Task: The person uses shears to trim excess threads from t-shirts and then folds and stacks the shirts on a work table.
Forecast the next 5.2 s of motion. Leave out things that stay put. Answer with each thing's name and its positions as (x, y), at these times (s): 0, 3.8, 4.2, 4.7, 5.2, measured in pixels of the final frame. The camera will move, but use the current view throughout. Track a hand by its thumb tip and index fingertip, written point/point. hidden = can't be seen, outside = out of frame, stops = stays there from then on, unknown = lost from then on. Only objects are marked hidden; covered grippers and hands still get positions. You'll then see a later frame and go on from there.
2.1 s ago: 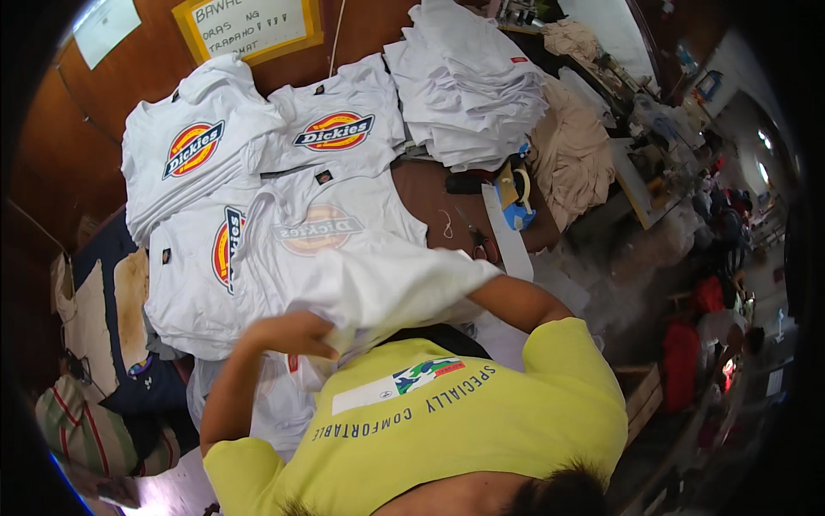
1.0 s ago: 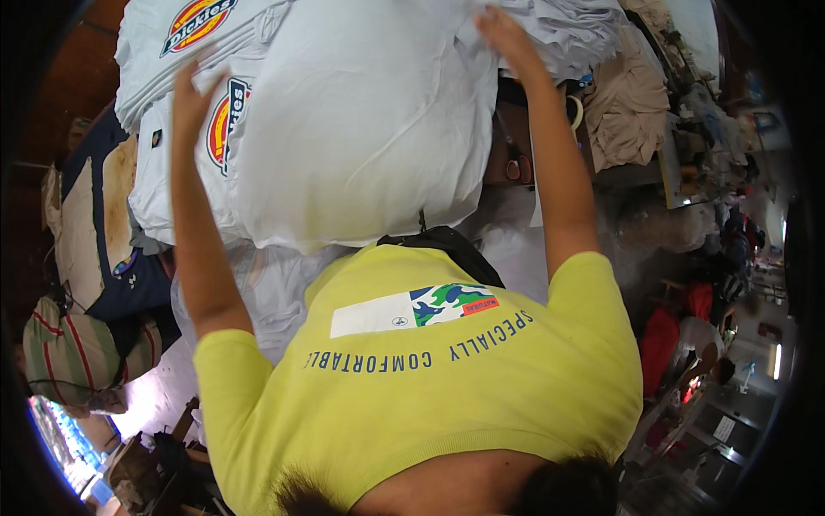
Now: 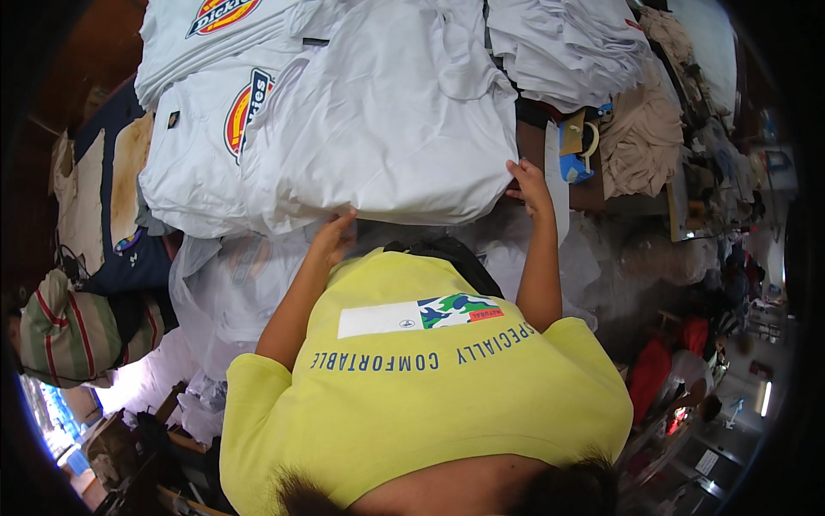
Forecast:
white Dickies sleeveless shirt: (387, 129) (368, 85) (356, 155) (353, 159) (362, 169)
left hand: (347, 210)/(349, 212) (155, 172)/(153, 156) (238, 229)/(230, 209) (240, 226)/(229, 211) (234, 229)/(222, 212)
right hand: (506, 161)/(505, 169) (601, 106)/(605, 84) (514, 219)/(516, 207) (508, 211)/(514, 206) (510, 218)/(516, 210)

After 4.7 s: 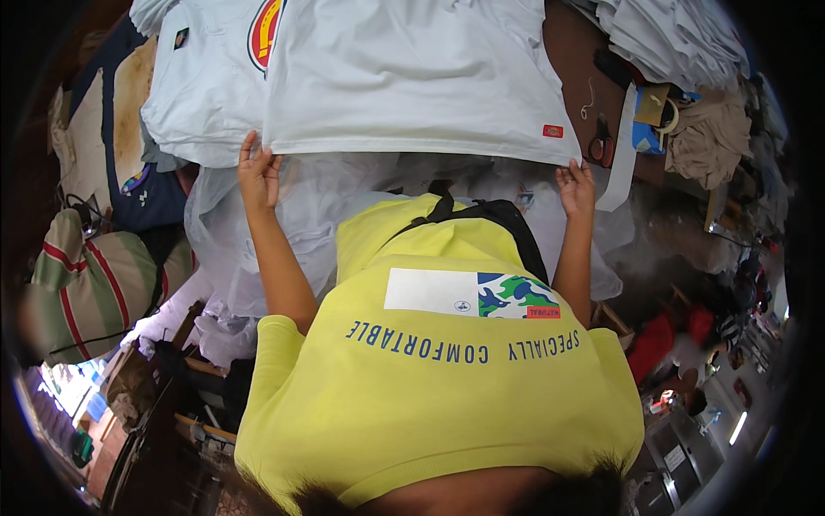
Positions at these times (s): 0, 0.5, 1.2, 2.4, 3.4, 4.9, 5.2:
white Dickies sleeveless shirt: (412, 77) (420, 90) (427, 80) (424, 65) (416, 102) (451, 232) (444, 108)
left hand: (269, 149)/(255, 132) (261, 152)/(246, 133) (258, 96)/(257, 88) (331, 86)/(326, 66) (268, 147)/(262, 137) (224, 254)/(253, 189) outside
right hand: (573, 162)/(578, 157) (574, 171)/(580, 163) (582, 158)/(582, 145) (514, 68)/(516, 57) (568, 109)/(567, 107) (713, 236)/(704, 199) (594, 24)/(574, 18)

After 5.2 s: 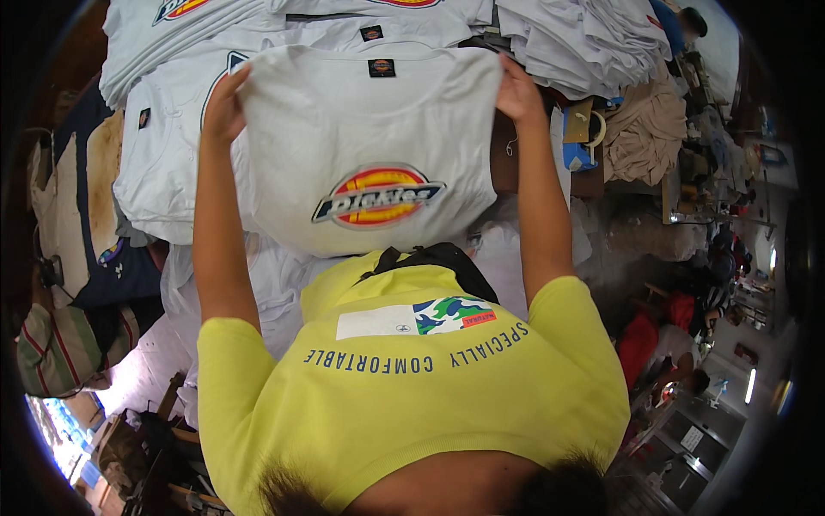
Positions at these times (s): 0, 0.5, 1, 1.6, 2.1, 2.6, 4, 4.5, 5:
white Dickies sleeveless shirt: (374, 174) (373, 159) (371, 160) (370, 167) (374, 164) (394, 170) (386, 156) (383, 156) (378, 151)
left hand: (242, 73)/(260, 70) (249, 133)/(250, 132) (265, 229)/(261, 218) (244, 230)/(229, 234) (334, 123)/(331, 116) (453, 68)/(454, 86) (293, 58)/(286, 49) (288, 56)/(274, 63) (251, 153)/(237, 150)
right hand: (504, 59)/(484, 58) (497, 118)/(492, 121) (486, 209)/(486, 195) (498, 211)/(502, 212) (483, 220)/(486, 217) (480, 228)/(486, 225) (468, 71)/(471, 61) (431, 55)/(441, 51) (477, 100)/(486, 88)

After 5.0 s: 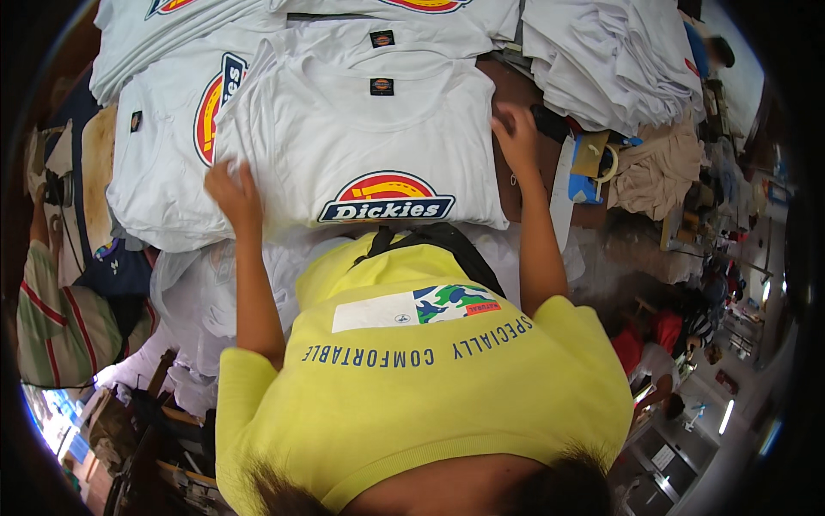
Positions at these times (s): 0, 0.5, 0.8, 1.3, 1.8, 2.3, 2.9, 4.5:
white Dickies sleeveless shirt: (380, 168) (382, 163) (373, 171) (366, 175) (342, 181) (373, 177) (382, 179) (376, 165)
left hand: (248, 161)/(233, 157) (274, 237)/(268, 230) (235, 235)/(236, 235) (254, 244)/(246, 241) (267, 248)/(257, 245) (326, 268)/(332, 256) (333, 268)/(337, 255) (290, 93)/(281, 80)
right hand: (491, 122)/(502, 110) (492, 227)/(500, 219) (505, 220)/(506, 216) (443, 151)/(445, 146) (287, 69)/(289, 60) (397, 85)/(392, 66) (370, 88)/(366, 74) (455, 78)/(467, 67)

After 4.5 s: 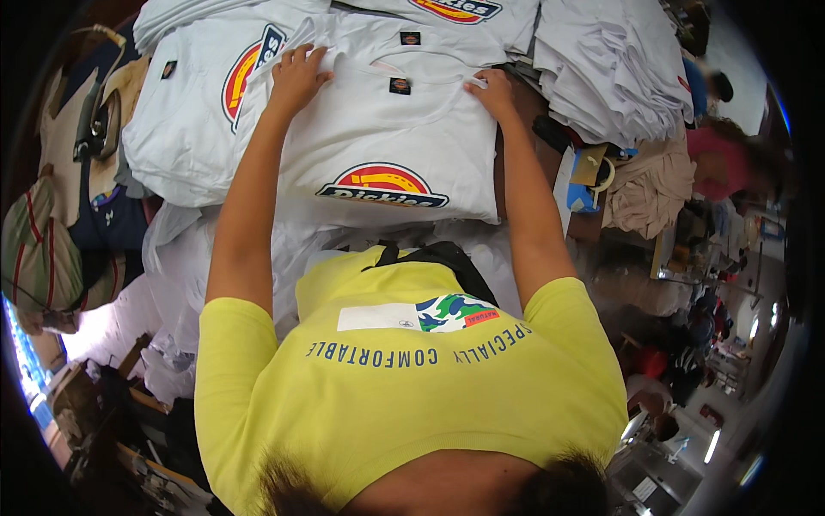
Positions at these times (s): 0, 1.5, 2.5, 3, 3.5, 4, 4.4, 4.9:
white Dickies sleeveless shirt: (387, 155) (397, 159) (385, 154) (384, 151) (398, 157) (398, 158) (398, 161) (380, 173)
left hand: (320, 72)/(314, 58) (348, 101)/(338, 72) (470, 206)/(486, 173) (471, 196)/(485, 168) (360, 52)/(349, 46) (274, 190)/(259, 186) (264, 196)/(266, 201) (233, 193)/(229, 197)
right hand: (469, 85)/(480, 77) (454, 130)/(465, 106) (477, 72)/(481, 74) (473, 70)/(477, 69) (472, 72)/(482, 67) (499, 233)/(502, 229) (489, 228)/(496, 218) (495, 247)/(495, 245)

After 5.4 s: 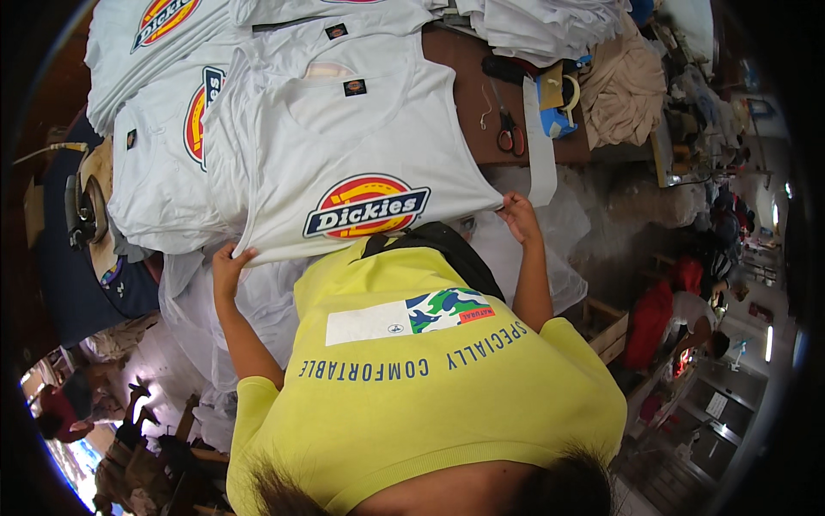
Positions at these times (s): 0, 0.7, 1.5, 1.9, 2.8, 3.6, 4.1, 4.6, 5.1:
white Dickies sleeveless shirt: (363, 174) (355, 162) (344, 198) (395, 195) (381, 253) (379, 147) (379, 145) (382, 152) (410, 182)
left hand: (255, 250)/(249, 253) (280, 95)/(270, 84) (261, 173)/(250, 171) (341, 187)/(329, 185) (232, 297)/(195, 279) (294, 74)/(282, 71) (316, 105)/(309, 114) (284, 113)/(277, 104) (242, 230)/(223, 220)
right hand: (502, 199)/(503, 198) (425, 70)/(431, 65) (424, 136)/(436, 130) (496, 128)/(507, 124) (664, 209)/(649, 188) (427, 53)/(438, 52) (427, 52)/(434, 54) (450, 87)/(455, 84) (600, 147)/(592, 142)

